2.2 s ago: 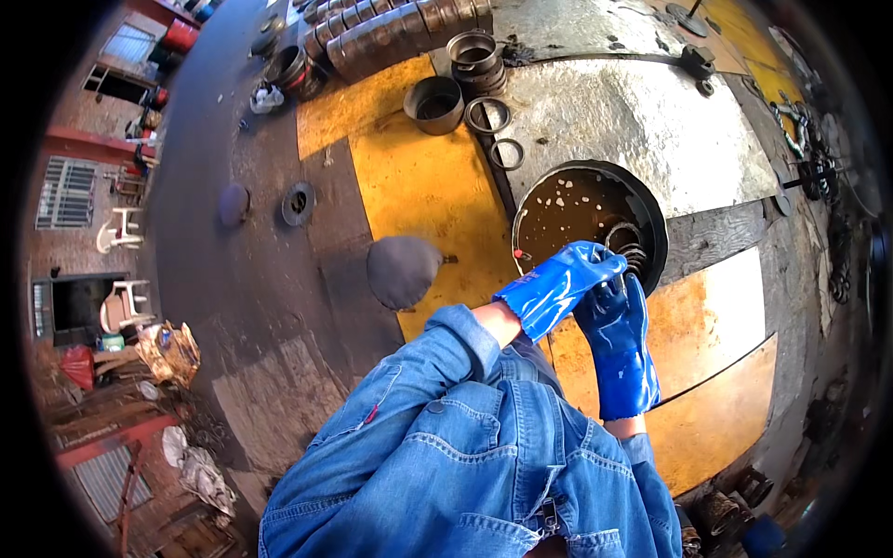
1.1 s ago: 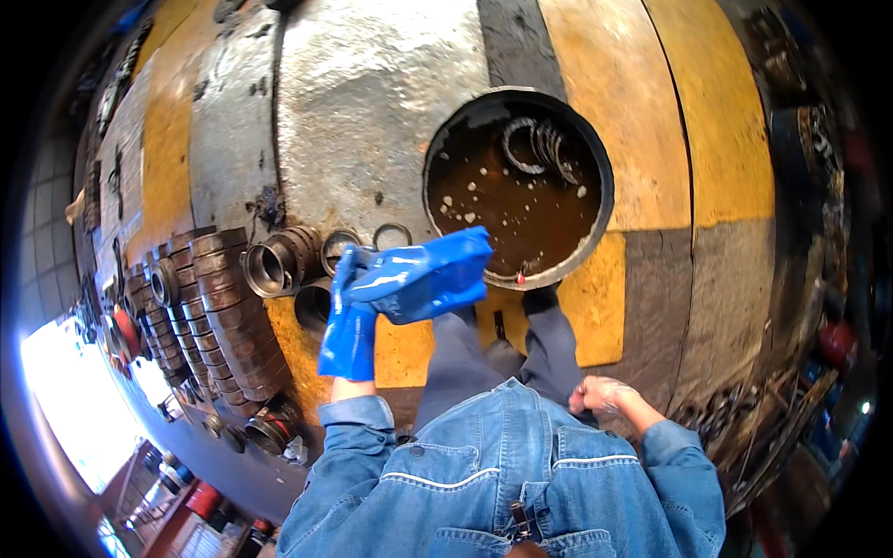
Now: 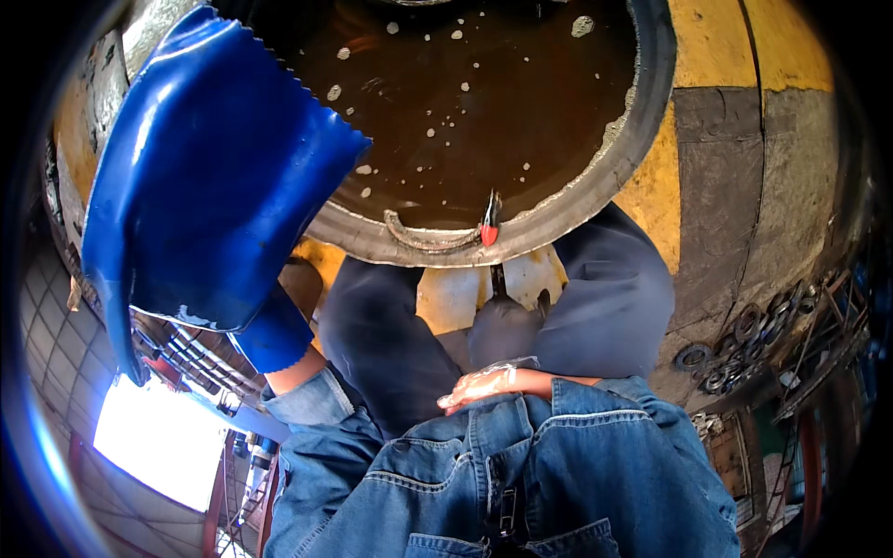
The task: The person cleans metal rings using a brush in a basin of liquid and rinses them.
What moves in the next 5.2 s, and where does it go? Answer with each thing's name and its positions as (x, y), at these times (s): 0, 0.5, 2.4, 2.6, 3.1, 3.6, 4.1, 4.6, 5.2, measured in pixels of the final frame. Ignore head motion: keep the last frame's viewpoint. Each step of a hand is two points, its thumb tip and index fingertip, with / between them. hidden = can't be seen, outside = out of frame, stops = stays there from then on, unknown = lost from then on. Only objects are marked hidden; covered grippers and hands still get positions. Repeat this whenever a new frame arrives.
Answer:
black brush with red-tipped handle: (491, 220) (491, 220) (491, 220) (491, 220) (493, 216) (506, 173) (534, 137) (568, 108) (451, 144)
bunch of thin metal rings: (430, 237) (430, 237) hidden hidden hidden (468, 218) (449, 220) (451, 180) (430, 165)
left hand: (187, 224)/(214, 205) (195, 250)/(231, 225) (341, 181)/(366, 142) (354, 170)/(383, 141) (461, 254)/(436, 214) (438, 238)/(436, 216) (428, 246)/(424, 221) (440, 183)/(427, 170) (420, 145)/(427, 126)
right hand: (443, 406)/(454, 413) (452, 352)/(454, 349) (382, 241)/(347, 187) (388, 228)/(353, 174) (513, 178)/(482, 172) (498, 140)/(510, 136) (511, 97)/(529, 98) (537, 69)/(549, 77) (425, 123)/(433, 118)

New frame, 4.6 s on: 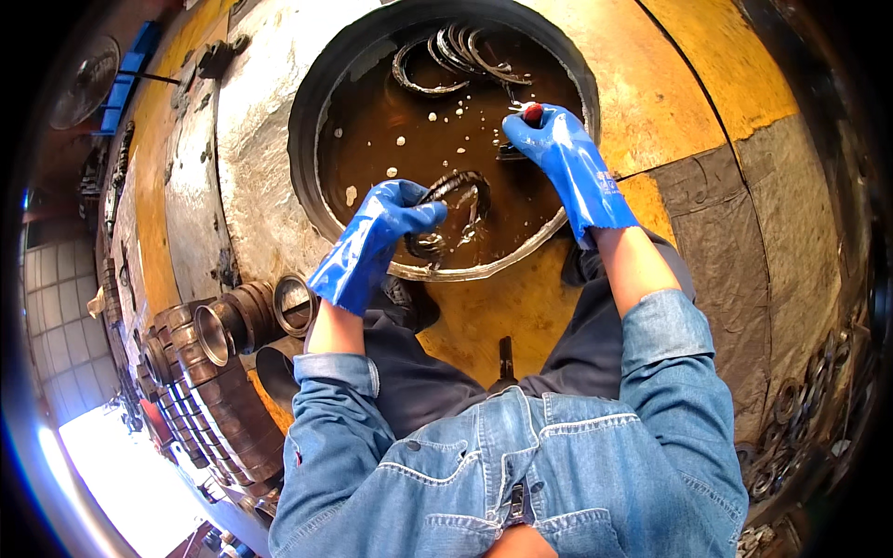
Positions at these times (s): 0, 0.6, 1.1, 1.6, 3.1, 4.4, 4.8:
black brush with red-tipped handle: (522, 127) (443, 155) (476, 132) (471, 129) (435, 152) (492, 131) (512, 112)
bunch of thin metal rings: (449, 212) (438, 216) (444, 189) (457, 194) (432, 214) (444, 198) (442, 183)
left hand: (439, 209)/(433, 208) (430, 196)/(438, 187) (444, 205)/(446, 193) (456, 216)/(460, 192) (434, 203)/(444, 197) (448, 194)/(459, 198) (444, 186)/(455, 187)
right hand: (508, 122)/(521, 133) (430, 157)/(439, 165) (469, 145)/(478, 157) (448, 150)/(458, 163) (427, 155)/(439, 173) (476, 139)/(488, 150) (497, 110)/(496, 125)

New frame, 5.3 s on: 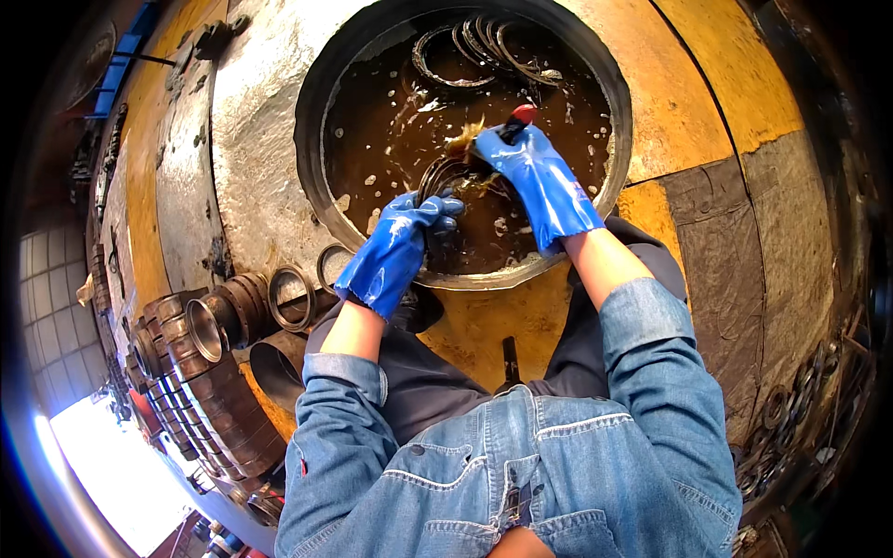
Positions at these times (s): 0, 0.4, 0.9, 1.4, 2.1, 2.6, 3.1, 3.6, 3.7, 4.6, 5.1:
black brush with red-tipped handle: (500, 137) (494, 134) (513, 131) (547, 126) (473, 136) (450, 159) (531, 138) (492, 137) (451, 159) (461, 149) (535, 121)
bunch of thin metal rings: (446, 188) (447, 188) (462, 190) (464, 186) (434, 201) (425, 220) (468, 195) (432, 184) (426, 204) (433, 197) (465, 165)
left hand: (435, 199)/(447, 193) (441, 203)/(446, 191) (461, 200)/(467, 196) (466, 185)/(481, 185) (437, 205)/(441, 189) (446, 211)/(452, 195) (464, 191)/(483, 197) (434, 192)/(440, 180) (436, 195)/(440, 183) (439, 200)/(442, 184) (476, 187)/(480, 178)
right hand: (463, 150)/(468, 165) (468, 146)/(467, 159) (493, 143)/(500, 157) (529, 127)/(526, 142) (446, 151)/(444, 166) (447, 158)/(454, 174) (510, 137)/(518, 148) (468, 128)/(472, 147) (446, 153)/(452, 169) (443, 161)/(455, 178) (523, 128)/(530, 139)

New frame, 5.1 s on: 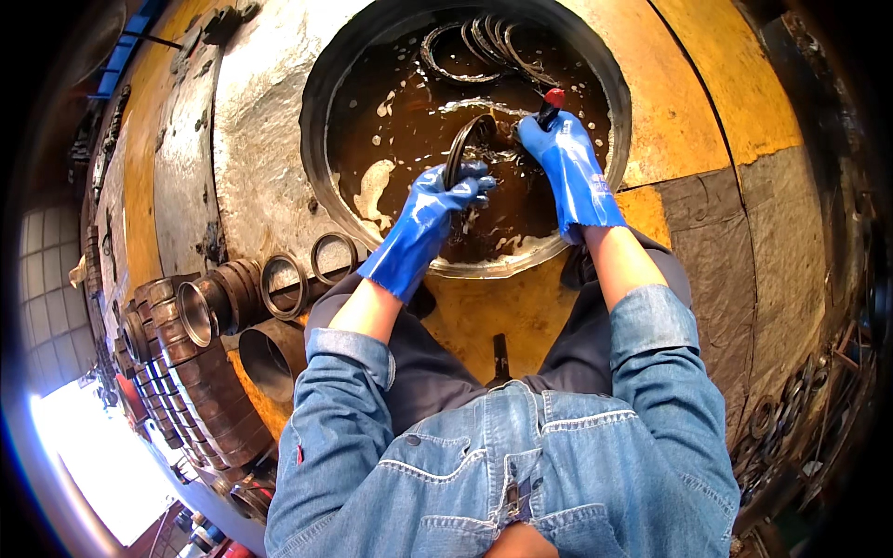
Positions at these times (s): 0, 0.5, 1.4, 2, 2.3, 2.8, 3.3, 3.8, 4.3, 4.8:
black brush with red-tipped handle: (543, 119) (456, 152) (463, 138) (552, 111) (495, 124) (494, 117) (522, 128) (557, 109) (496, 120) (509, 118)
bunch of thin metal rings: (472, 156) (432, 194) (445, 184) (486, 158) (451, 171) (457, 178) (470, 185) (484, 167) (451, 176) (459, 177)
left hand: (481, 178)/(485, 171) (441, 194)/(449, 183) (450, 192)/(454, 174) (484, 176)/(489, 169) (448, 177)/(458, 172) (453, 188)/(461, 179) (470, 193)/(475, 191) (482, 180)/(485, 178) (441, 183)/(447, 175) (451, 185)/(457, 177)
right hand: (530, 125)/(536, 136) (446, 154)/(447, 166) (447, 146)/(451, 155) (531, 112)/(531, 120) (476, 128)/(472, 142) (463, 130)/(471, 144) (507, 137)/(520, 145) (533, 112)/(533, 124) (481, 129)/(482, 144) (490, 135)/(494, 144)

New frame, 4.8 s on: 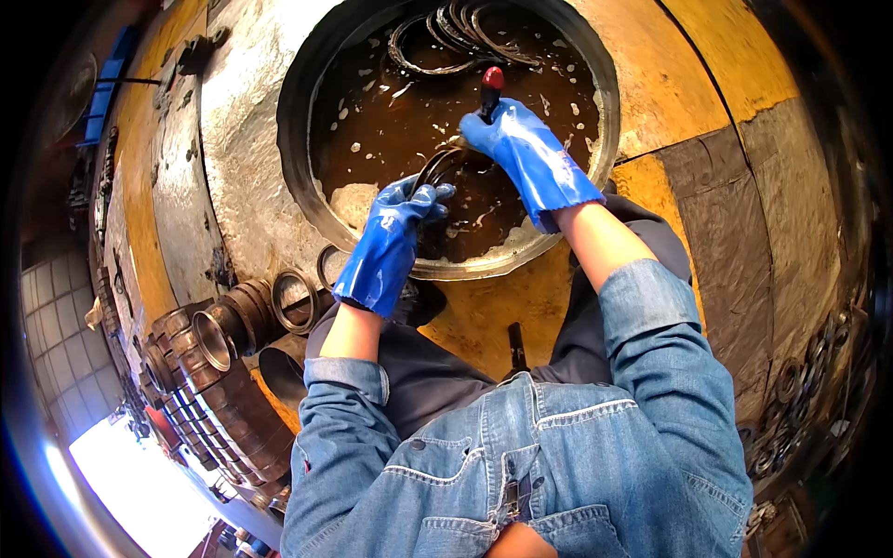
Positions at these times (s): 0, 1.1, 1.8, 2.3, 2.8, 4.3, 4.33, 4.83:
black brush with red-tipped handle: (486, 106) (465, 111) (499, 121) (502, 103) (475, 111) (446, 130) (456, 121) (481, 113)
bunch of thin metal rings: (442, 176) (437, 176) (450, 179) (449, 177) (432, 171) (419, 180) (422, 178) (432, 174)
left hand: (435, 186)/(441, 176) (438, 193)/(444, 179) (457, 191)/(466, 195) (445, 177)/(459, 178) (423, 186)/(431, 181) (426, 184)/(433, 176) (428, 185)/(435, 177) (434, 185)/(441, 177)
right hand: (468, 127)/(475, 135) (448, 123)/(449, 137) (493, 132)/(508, 134) (479, 105)/(481, 116) (456, 110)/(456, 129) (432, 131)/(438, 144) (438, 126)/(444, 139) (473, 122)/(485, 130)

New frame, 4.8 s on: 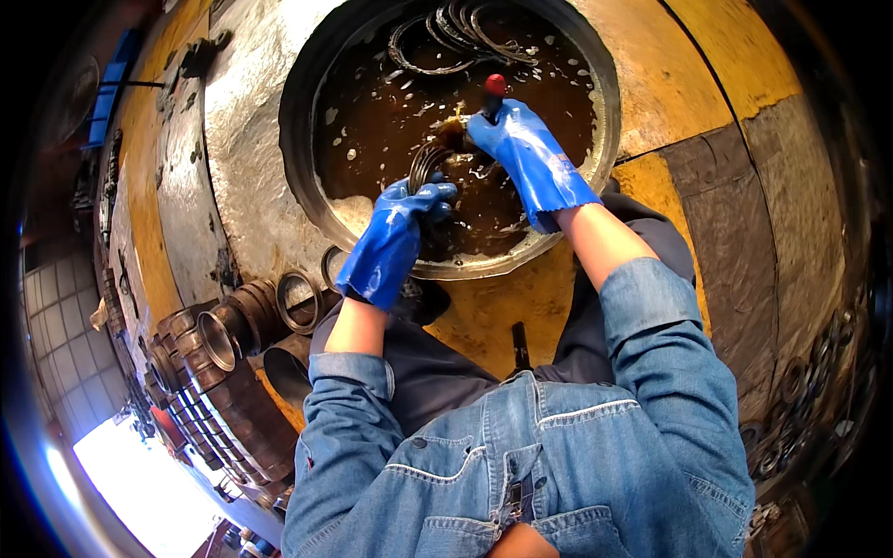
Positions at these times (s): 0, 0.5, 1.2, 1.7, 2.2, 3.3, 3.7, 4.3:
black brush with red-tipped handle: (483, 112) (545, 92) (459, 116) (489, 109) (447, 129) (496, 109) (478, 155) (487, 128)
bunch of thin metal rings: (434, 173) (452, 152) (419, 180) (396, 155) (407, 151) (487, 195) (447, 173) (443, 195)
left hand: (436, 183)/(443, 176) (469, 169)/(474, 171) (426, 187)/(430, 175) (364, 150)/(366, 135) (394, 147)/(411, 131) (461, 212)/(463, 206) (434, 173)/(412, 153) (454, 183)/(454, 173)
right hand: (474, 121)/(487, 129) (522, 92)/(518, 104) (440, 123)/(441, 139) (473, 116)/(487, 121) (434, 152)/(452, 160) (482, 122)/(493, 134) (464, 176)/(471, 186) (474, 135)/(479, 149)

